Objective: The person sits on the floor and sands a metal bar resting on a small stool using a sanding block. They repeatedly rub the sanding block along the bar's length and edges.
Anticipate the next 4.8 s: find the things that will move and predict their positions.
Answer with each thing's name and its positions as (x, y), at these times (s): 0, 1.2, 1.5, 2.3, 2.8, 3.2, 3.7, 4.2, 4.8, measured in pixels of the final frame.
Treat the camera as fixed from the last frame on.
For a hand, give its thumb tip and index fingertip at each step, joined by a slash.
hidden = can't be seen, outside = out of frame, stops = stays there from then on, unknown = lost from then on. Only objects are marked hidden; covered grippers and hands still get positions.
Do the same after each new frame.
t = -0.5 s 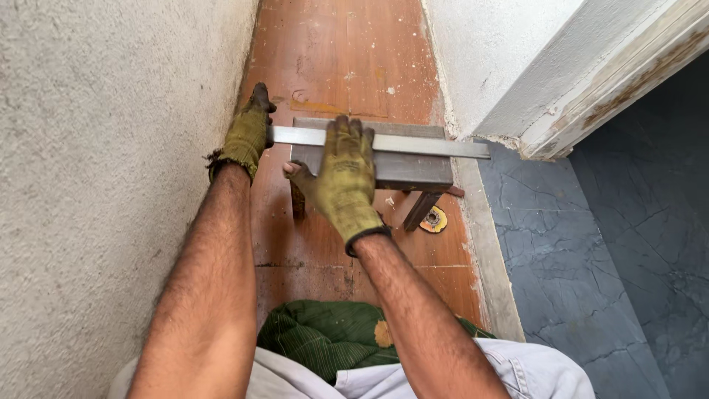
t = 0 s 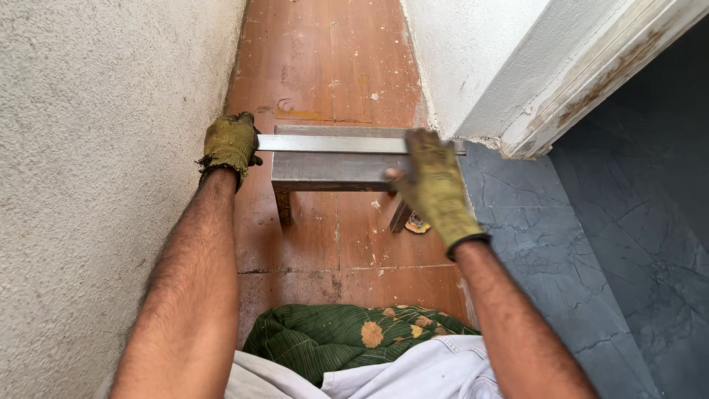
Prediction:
flat silver metal bar: (360, 145) (364, 143) (359, 144) (375, 140) (370, 141) (372, 129) (344, 136) (348, 144) (335, 149)
left hand: (253, 121)/(253, 134) (199, 88)/(250, 100) (222, 84)/(244, 107) (235, 125)/(259, 130) (249, 127)/(263, 140) (252, 133)/(265, 138) (226, 125)/(226, 121) (335, 105)/(320, 123) (313, 94)/(308, 133)
right hand: (386, 173)/(411, 133) (266, 167)/(308, 119) (271, 177)/(277, 124) (232, 173)/(254, 129) (271, 172)/(271, 122) (232, 140)/(244, 108) (306, 116)/(332, 137) (336, 131)/(340, 131) (486, 131)/(487, 133)

